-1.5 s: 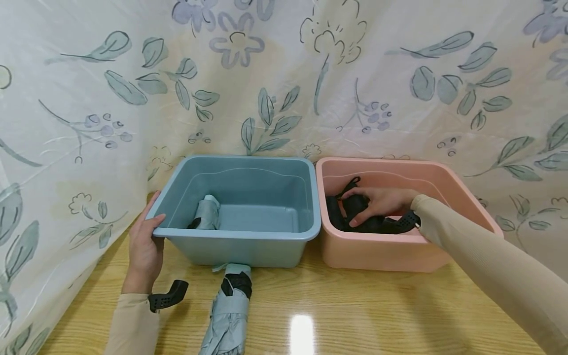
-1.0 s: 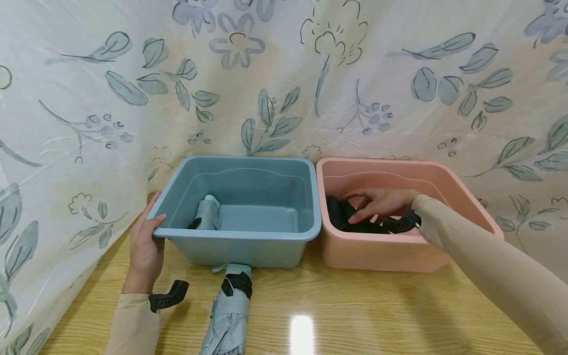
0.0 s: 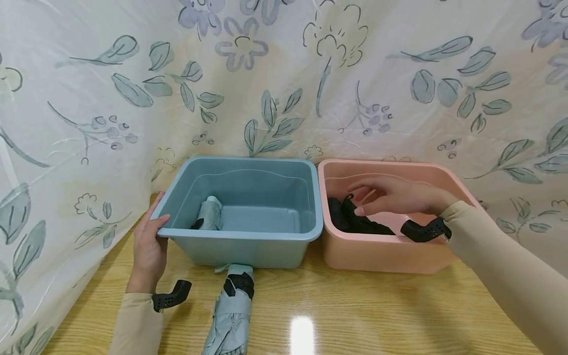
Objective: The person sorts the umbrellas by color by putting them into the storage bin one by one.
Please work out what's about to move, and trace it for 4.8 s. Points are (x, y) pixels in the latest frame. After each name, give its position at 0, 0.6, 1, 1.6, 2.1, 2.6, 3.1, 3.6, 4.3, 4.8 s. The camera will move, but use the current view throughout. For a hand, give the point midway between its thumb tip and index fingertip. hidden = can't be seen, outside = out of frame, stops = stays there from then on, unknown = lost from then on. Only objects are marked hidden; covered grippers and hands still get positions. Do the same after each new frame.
right hand: (353, 202) (356, 218) (345, 253) (288, 294) (252, 291) (232, 293) (231, 299) (233, 303) (229, 308) (226, 309)

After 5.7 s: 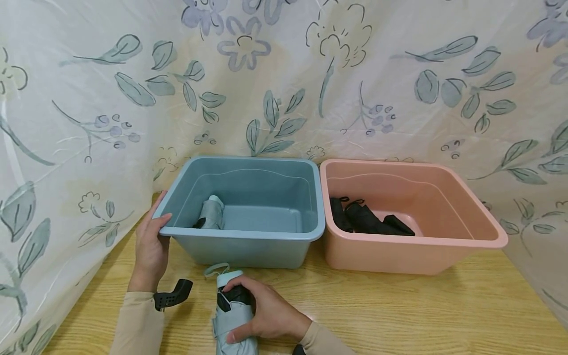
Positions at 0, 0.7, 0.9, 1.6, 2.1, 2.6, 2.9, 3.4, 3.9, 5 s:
light blue folded umbrella: (234, 326) (232, 322) (232, 323) (228, 334) (245, 315) (243, 220) (235, 188) (226, 200) (225, 210) (225, 217)
right hand: (225, 313) (224, 305) (224, 307) (217, 318) (229, 294) (228, 201) (224, 169) (217, 184) (217, 194) (217, 195)

